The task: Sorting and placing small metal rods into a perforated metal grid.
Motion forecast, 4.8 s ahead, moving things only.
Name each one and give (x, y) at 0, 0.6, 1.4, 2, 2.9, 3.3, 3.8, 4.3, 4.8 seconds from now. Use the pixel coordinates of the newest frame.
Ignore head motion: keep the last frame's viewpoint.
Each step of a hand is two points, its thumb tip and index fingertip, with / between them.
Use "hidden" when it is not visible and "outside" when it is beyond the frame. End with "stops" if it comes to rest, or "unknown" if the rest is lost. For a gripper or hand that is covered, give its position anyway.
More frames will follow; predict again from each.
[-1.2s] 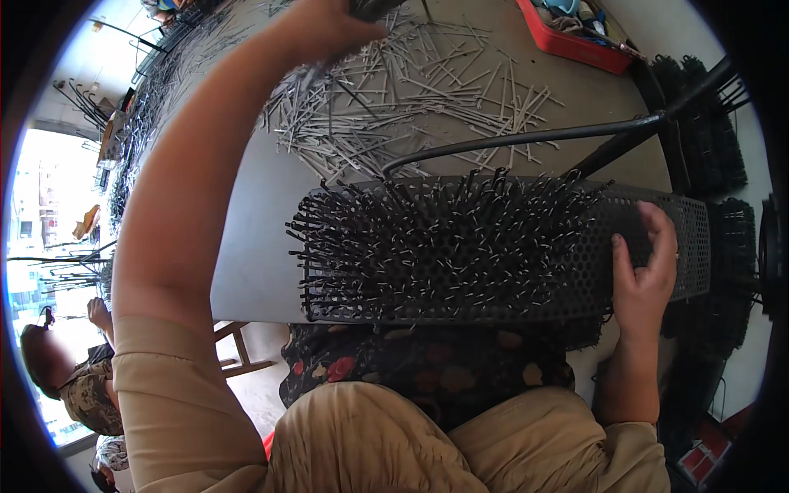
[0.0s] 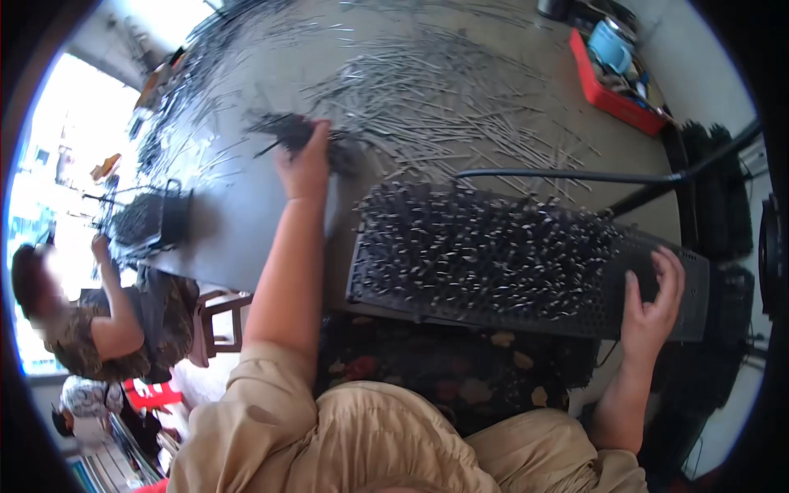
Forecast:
bundle of thin metal rods: (296, 133) (302, 108) (281, 122) (275, 114) (277, 124) (252, 134) (327, 213) (309, 172) (336, 231)
black perforated metal grid rack: (555, 269) (555, 269) (555, 269) (555, 269) (555, 269) (555, 269) (555, 269) (555, 269) (553, 252)
left hand: (325, 121)/(308, 120) (324, 117)/(285, 108) (306, 119)/(289, 107) (289, 101)/(281, 98) (298, 125)/(287, 115) (247, 110)/(251, 109) (336, 207)/(358, 220) (319, 158)/(326, 160) (355, 223)/(362, 230)
right hand: (639, 276)/(657, 256) (643, 276)/(660, 255) (646, 273)/(677, 249) (655, 274)/(693, 259) (640, 277)/(658, 254) (660, 276)/(681, 262) (666, 277)/(680, 266) (668, 279)/(684, 269) (708, 252)/(717, 262)

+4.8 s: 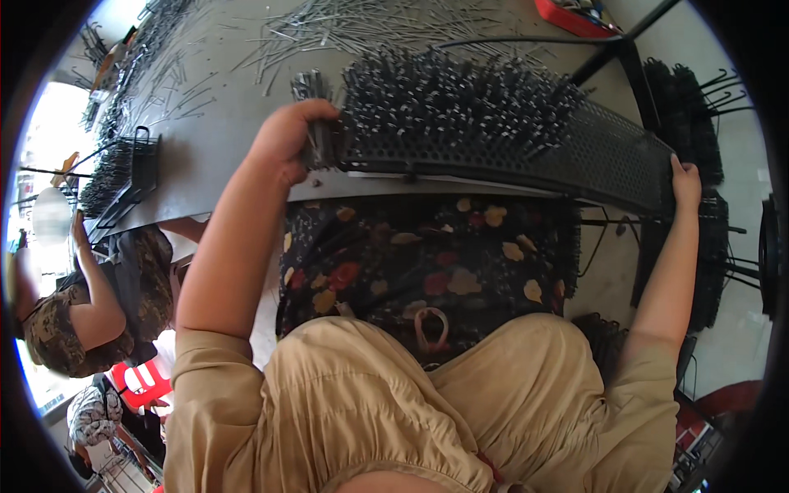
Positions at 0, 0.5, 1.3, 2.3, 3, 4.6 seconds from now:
bundle of thin metal rods: (314, 118) (282, 126) (205, 172) (567, 213) (528, 207) (534, 207)
black perforated metal grid rack: (524, 133) (524, 151) (471, 144) (473, 136) stops
left hand: (333, 107)/(340, 114) (298, 118)/(309, 120) (214, 165)/(223, 159) (586, 199)/(582, 199) (546, 212)/(541, 213) (553, 203)/(549, 208)
right hand: (674, 155)/(685, 166) (675, 155)/(667, 160) (610, 133)/(609, 140) (605, 197)/(615, 182) (527, 62)/(529, 41) (561, 56)/(565, 52)

